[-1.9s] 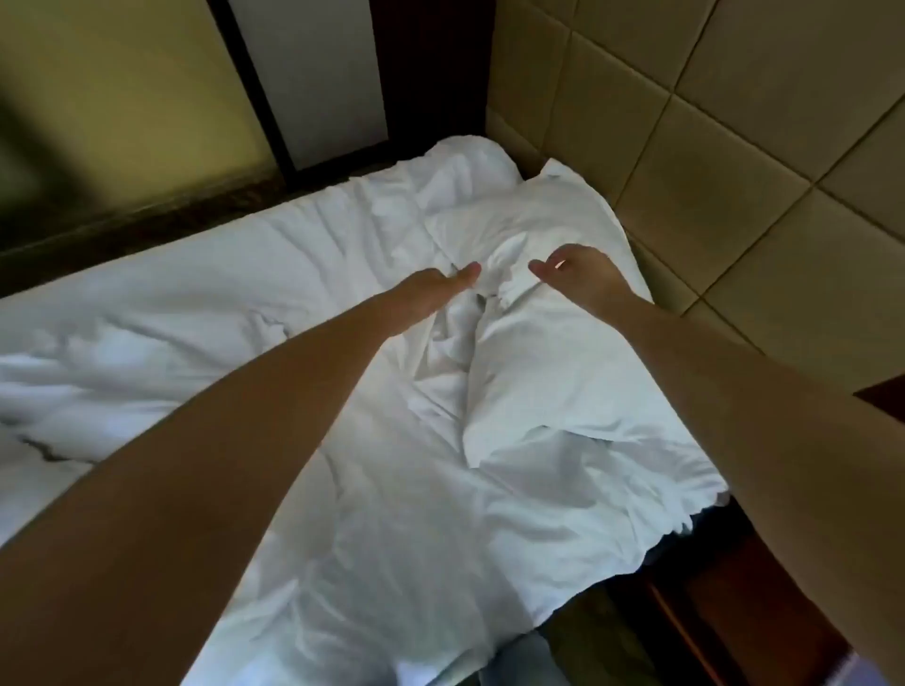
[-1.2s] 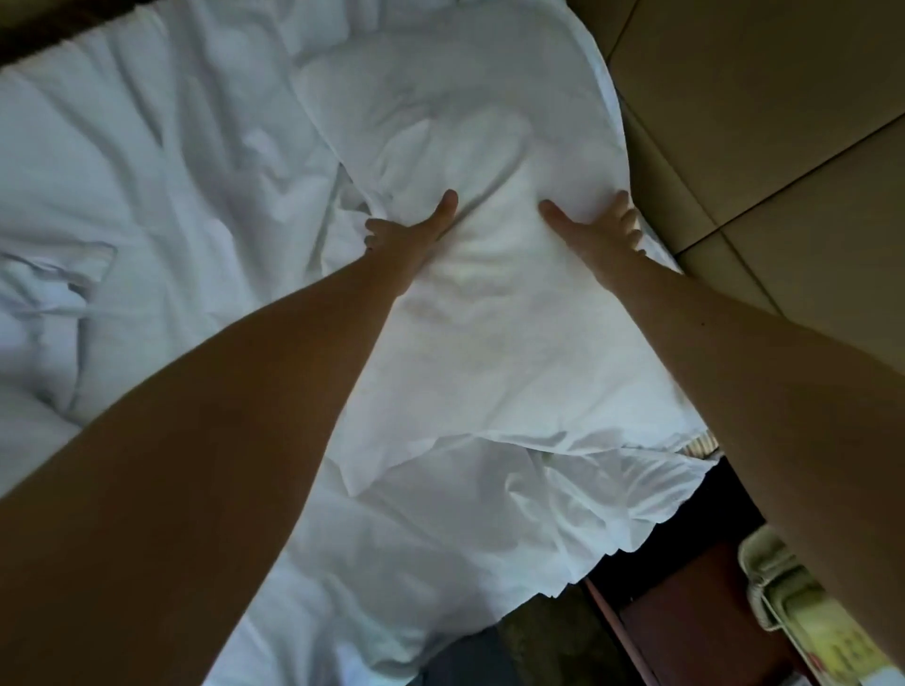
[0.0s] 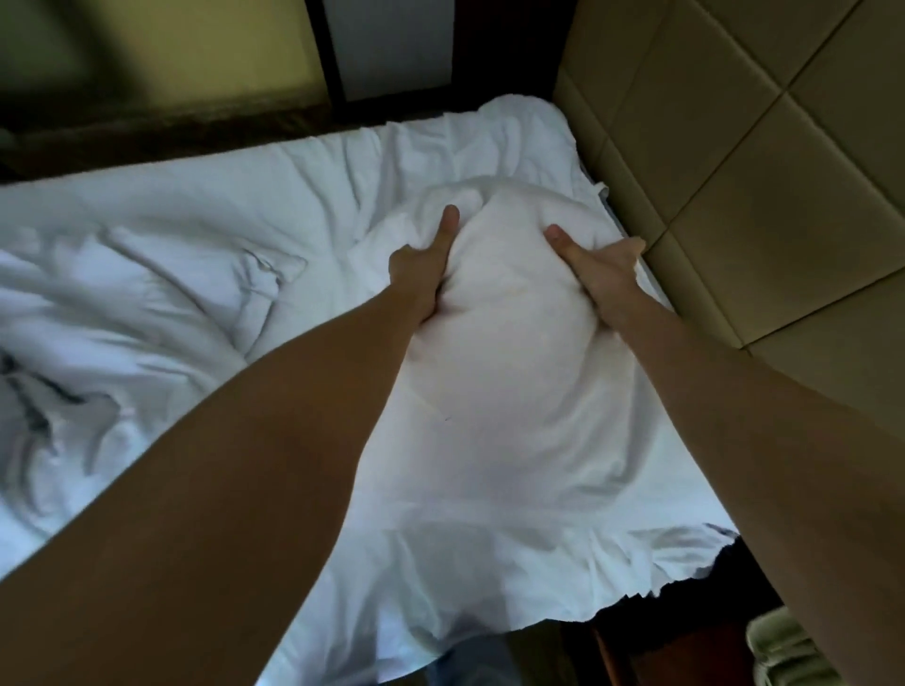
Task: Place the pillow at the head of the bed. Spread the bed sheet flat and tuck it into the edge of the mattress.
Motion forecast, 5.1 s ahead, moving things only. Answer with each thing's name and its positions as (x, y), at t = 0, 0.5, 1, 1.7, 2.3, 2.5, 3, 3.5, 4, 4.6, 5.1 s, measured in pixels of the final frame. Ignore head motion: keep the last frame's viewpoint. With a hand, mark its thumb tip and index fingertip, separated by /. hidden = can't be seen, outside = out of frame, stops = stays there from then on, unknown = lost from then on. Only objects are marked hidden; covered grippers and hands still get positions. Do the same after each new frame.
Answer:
white pillow: (509, 347) (53, 413) outside outside outside outside outside hidden hidden hidden hidden
white bed sheet: (318, 240) (318, 240) (318, 240) (318, 240) (318, 240) (318, 240) (318, 240) (318, 240) (485, 382) (571, 336) (562, 365)
left hand: (454, 204)/(432, 252) outside outside outside (41, 344)/(72, 365) (212, 342)/(214, 372) (419, 348)/(405, 390) (502, 334)/(487, 357) (544, 406)/(519, 377) (686, 335)/(672, 353) (639, 377)/(610, 412)
right hand: (541, 220)/(613, 238) (12, 151)/(235, 164) outside outside (111, 381)/(140, 399) (265, 381)/(297, 395) (487, 379)/(512, 391) (547, 360)/(564, 368) (568, 410)/(603, 385) (639, 405)/(645, 413) (630, 425)/(626, 426)

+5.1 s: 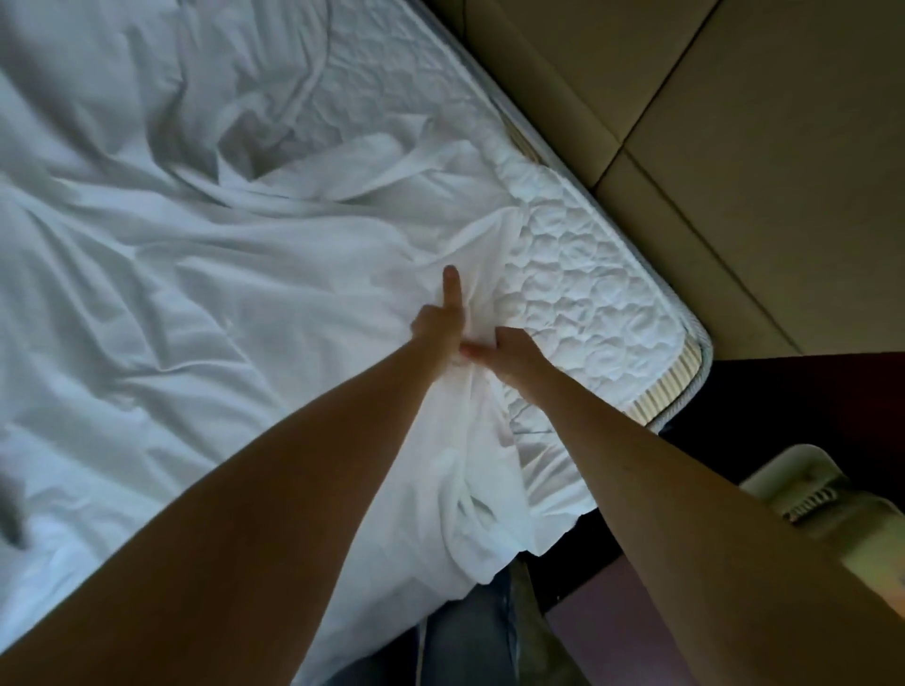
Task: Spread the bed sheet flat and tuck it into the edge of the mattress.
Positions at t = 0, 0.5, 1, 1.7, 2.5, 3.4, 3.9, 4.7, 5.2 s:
white bed sheet: (283, 311) (351, 299) (364, 286) (407, 331) (390, 285) (412, 244) (442, 261) (472, 300) (428, 218)
left hand: (453, 266)/(448, 324) (635, 245)/(611, 286) (589, 230)/(587, 253) (414, 99)/(412, 81) (401, 33)/(385, 51) (437, 46)/(440, 30) (502, 107)/(510, 89) (577, 155)/(565, 165) (603, 250)/(611, 241)
right hand: (456, 348)/(463, 343) (703, 296)/(726, 306) (612, 306)/(619, 295) (498, 168)/(497, 171) (436, 126)/(448, 119) (452, 125)/(468, 114) (484, 132)/(500, 107) (542, 190)/(565, 161) (595, 271)/(619, 252)

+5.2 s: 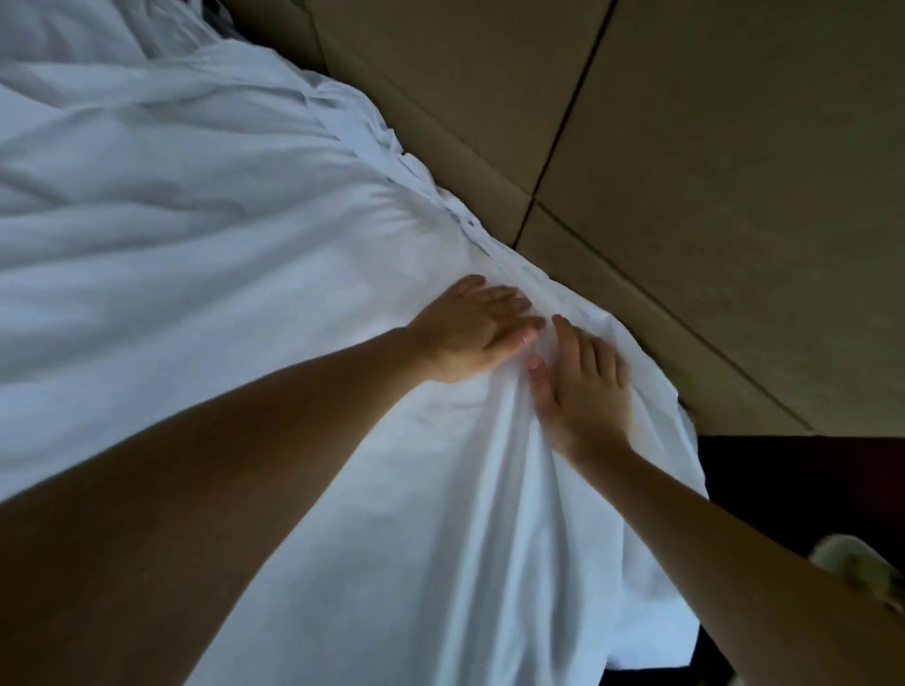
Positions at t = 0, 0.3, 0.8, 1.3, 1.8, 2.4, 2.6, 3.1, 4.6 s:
white bed sheet: (325, 304) (357, 323) (389, 389) (437, 407) (465, 374) (438, 436) (411, 416) (376, 344) (268, 313)
left hand: (536, 326)/(543, 310) (573, 334)/(572, 305) (642, 416)/(605, 362) (688, 450)/(662, 401) (644, 406)/(639, 365) (514, 249)/(488, 262) (476, 215)/(445, 209) (444, 160)/(442, 183) (242, 157)/(237, 123)
right hand: (531, 354)/(556, 321) (594, 340)/(604, 317) (639, 437)/(690, 422) (826, 444)/(811, 459) (655, 427)/(669, 401) (552, 352)/(553, 322) (515, 291)/(519, 267) (460, 227)/(461, 210) (288, 203)/(281, 172)

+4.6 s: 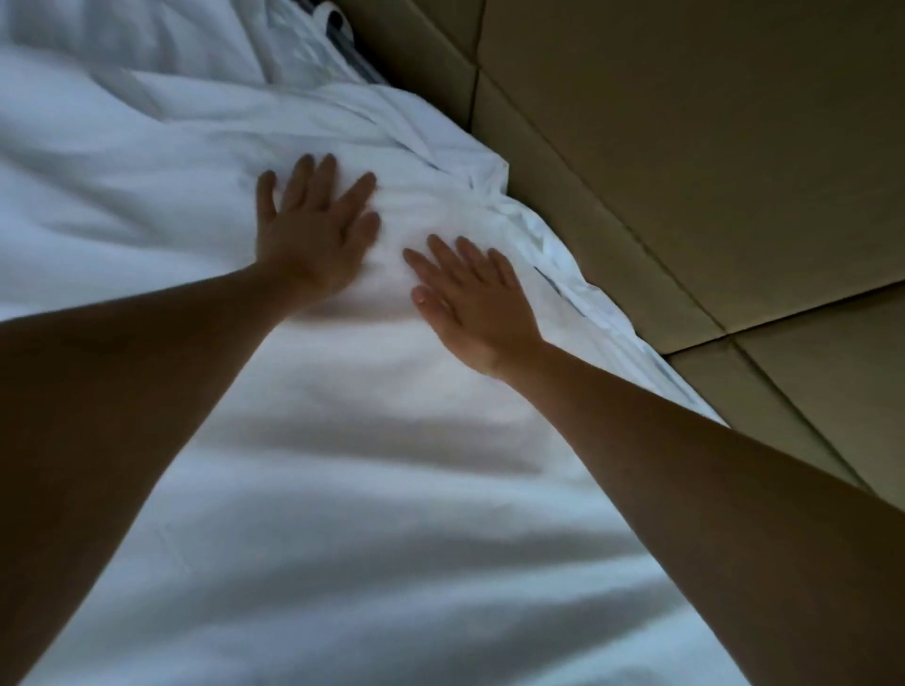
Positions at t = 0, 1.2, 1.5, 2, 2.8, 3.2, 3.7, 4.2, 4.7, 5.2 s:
white bed sheet: (368, 396) (292, 351) (264, 260) (239, 215) (259, 172) (265, 164) (280, 192) (275, 187) (286, 206) (301, 227)
left hand: (367, 213)/(363, 169) (288, 166)/(283, 149) (273, 14)/(247, 48) outside outside outside (331, 28)/(338, 16) (359, 59)/(375, 56) (385, 82)/(402, 105) (420, 97)/(434, 128)
right hand: (422, 283)/(412, 240) (328, 219)/(340, 171) (284, 112)/(308, 109) (259, 79)/(272, 67) (299, 54)/(325, 75) (309, 56)/(330, 54) (311, 65)/(335, 46) (328, 107)/(351, 76) (365, 138)/(407, 129) (413, 171)/(449, 172)

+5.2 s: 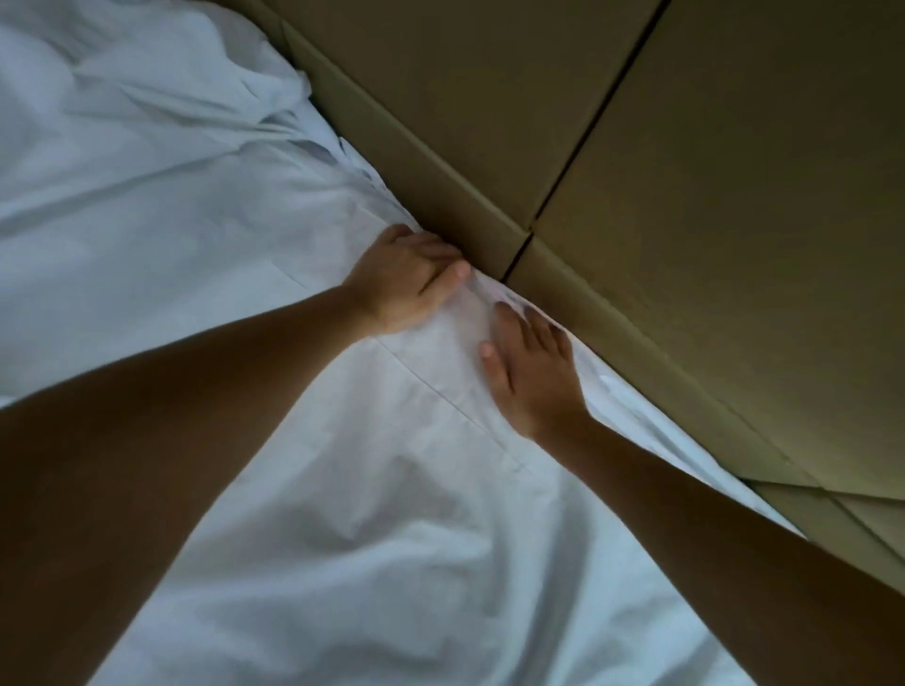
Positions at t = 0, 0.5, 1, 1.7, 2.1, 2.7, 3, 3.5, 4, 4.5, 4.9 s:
white bed sheet: (353, 403) (363, 407) (211, 318) (169, 268) (171, 268) (209, 236) (174, 223) (180, 242) (177, 235) (183, 233) (200, 239)
left hand: (468, 264)/(466, 264) (481, 249)/(476, 268) (152, 74)/(96, 24) (130, 30)/(141, 61) (216, 111)/(188, 92) (207, 45)/(173, 26) (187, 26)/(175, 3) (245, 61)/(260, 84) (236, 70)/(260, 84) (258, 82)/(268, 92) (249, 64)/(280, 96)
right hand: (472, 342)/(491, 310) (473, 305)/(488, 267) (199, 173)/(199, 123) (201, 222)/(209, 155) (205, 229)/(214, 163) (177, 151)/(191, 109) (187, 161)/(191, 105) (206, 146)/(227, 104) (213, 152)/(235, 114) (220, 146)/(244, 115) (231, 139)/(273, 124)

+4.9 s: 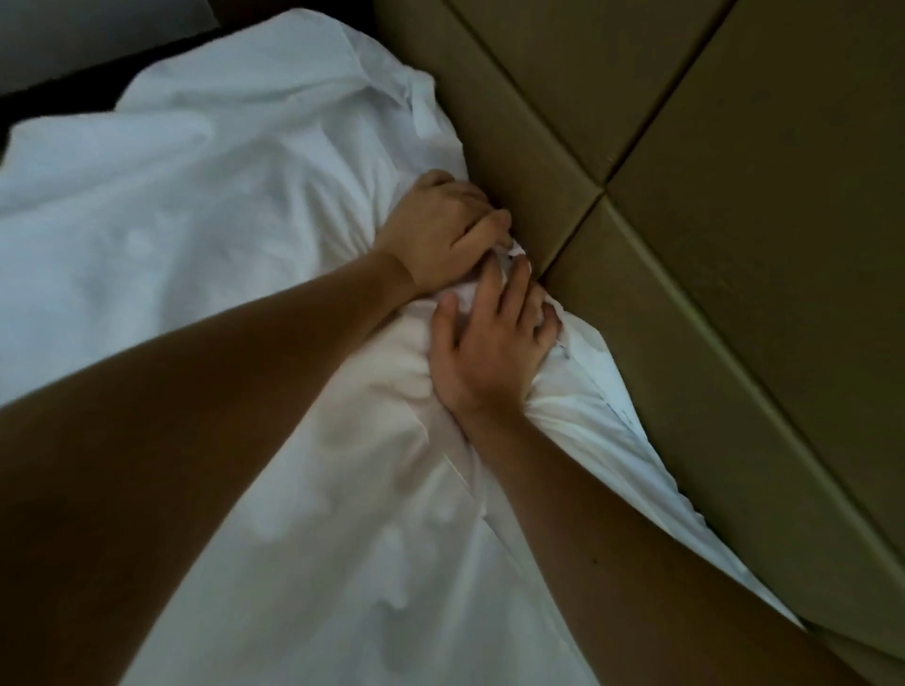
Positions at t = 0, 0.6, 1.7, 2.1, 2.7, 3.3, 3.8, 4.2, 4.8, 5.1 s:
white bed sheet: (361, 403) (370, 388) (353, 320) (329, 340) (349, 359) (336, 368) (365, 410) (408, 442) (427, 495) (447, 512)
left hand: (504, 212)/(502, 232) (446, 90)/(391, 55) (398, 62)/(379, 61) (437, 162)/(444, 163) (438, 137)/(419, 145) (469, 179)/(439, 190) (496, 229)/(474, 207) (510, 233)/(489, 226) (588, 326)/(561, 325) (567, 295)/(540, 279)
right hand: (444, 292)/(487, 268) (438, 284)/(469, 220) (430, 285)/(472, 222) (432, 286)/(474, 225) (436, 287)/(478, 224) (438, 284)/(481, 226) (463, 281)/(489, 231) (499, 265)/(510, 230) (543, 373)/(569, 325) (568, 413)/(604, 342)

